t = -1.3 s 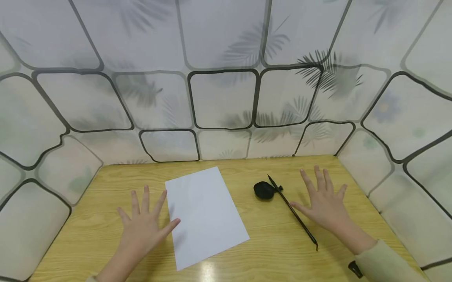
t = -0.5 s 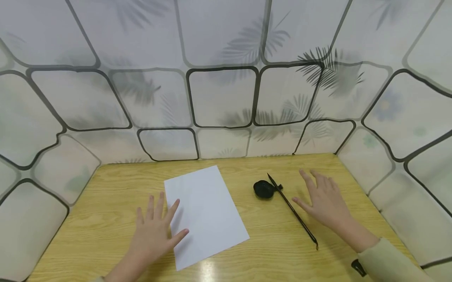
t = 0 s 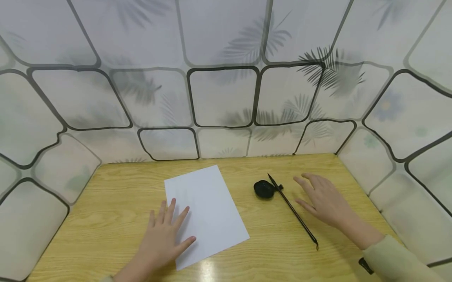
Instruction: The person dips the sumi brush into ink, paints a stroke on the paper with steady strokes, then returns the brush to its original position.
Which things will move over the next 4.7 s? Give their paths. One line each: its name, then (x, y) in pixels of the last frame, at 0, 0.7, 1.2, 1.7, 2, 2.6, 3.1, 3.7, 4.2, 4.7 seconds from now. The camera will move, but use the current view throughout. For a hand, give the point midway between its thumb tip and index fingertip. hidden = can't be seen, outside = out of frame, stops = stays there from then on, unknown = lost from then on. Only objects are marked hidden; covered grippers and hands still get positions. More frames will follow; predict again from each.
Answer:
black sumi brush: (292, 208) (292, 208) (292, 208) (292, 208) (293, 208) (291, 209) (288, 209) (285, 210) (285, 208) (285, 202)
left hand: (193, 222) (201, 227) (202, 231) (203, 233) (203, 232) stops
right hand: (294, 189) (293, 196) (291, 200) (293, 206) (290, 207) (289, 212) (287, 214) (284, 217) (283, 213) (283, 205)

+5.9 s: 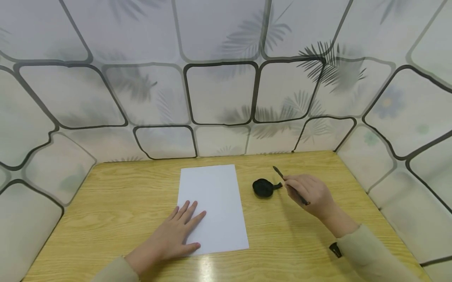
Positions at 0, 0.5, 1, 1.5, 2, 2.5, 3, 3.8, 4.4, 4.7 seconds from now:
black sumi brush: (291, 186) (301, 176) (302, 173) (297, 175) (296, 175) (298, 174) (296, 175) (305, 173) (313, 172) (310, 172)
right hand: (285, 183) (293, 173) (299, 171) (295, 172) (294, 173) (295, 173) (294, 173) (305, 169) (313, 168) (310, 169)

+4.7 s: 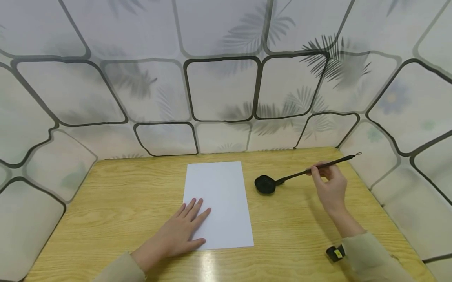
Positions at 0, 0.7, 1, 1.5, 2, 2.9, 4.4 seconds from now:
black sumi brush: (313, 169) (314, 169) (313, 169) (313, 169) (318, 168) (305, 157) (247, 161)
right hand: (312, 166) (314, 165) (313, 166) (314, 166) (317, 164) (303, 154) (245, 159)

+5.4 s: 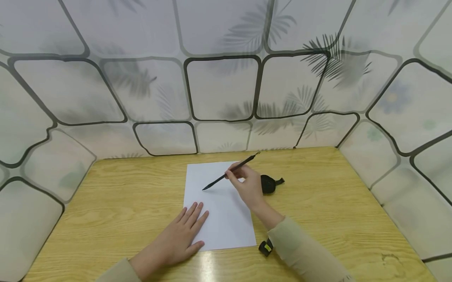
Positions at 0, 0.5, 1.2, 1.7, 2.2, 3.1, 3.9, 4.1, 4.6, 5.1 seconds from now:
black sumi brush: (229, 173) (227, 175) (227, 176) (226, 177) (228, 176) (233, 175) (241, 174) (244, 174) (250, 174) (255, 175)
right hand: (226, 171) (224, 174) (225, 175) (224, 174) (226, 174) (231, 173) (240, 173) (242, 172) (247, 173) (252, 174)

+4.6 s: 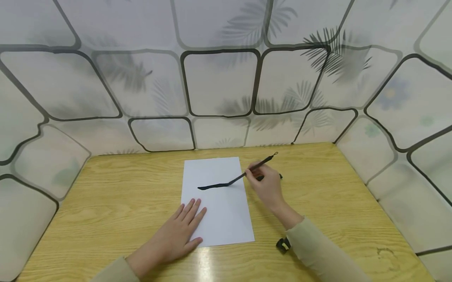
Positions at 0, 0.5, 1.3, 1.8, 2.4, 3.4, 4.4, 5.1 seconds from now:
black sumi brush: (249, 171) (253, 172) (255, 173) (255, 173) (258, 170) (280, 164) (284, 175) (286, 183)
right hand: (246, 170) (251, 171) (252, 173) (252, 173) (254, 168) (274, 161) (280, 172) (283, 180)

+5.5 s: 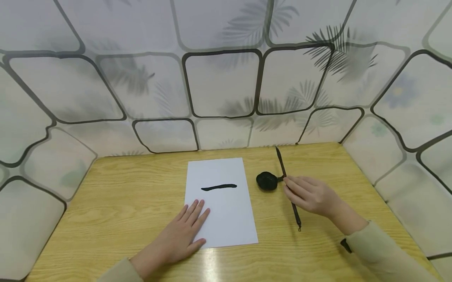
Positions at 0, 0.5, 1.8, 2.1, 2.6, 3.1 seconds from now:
black sumi brush: (288, 186) (290, 190) (285, 198) stops
right hand: (285, 188) (287, 192) (283, 203) (283, 204) stops

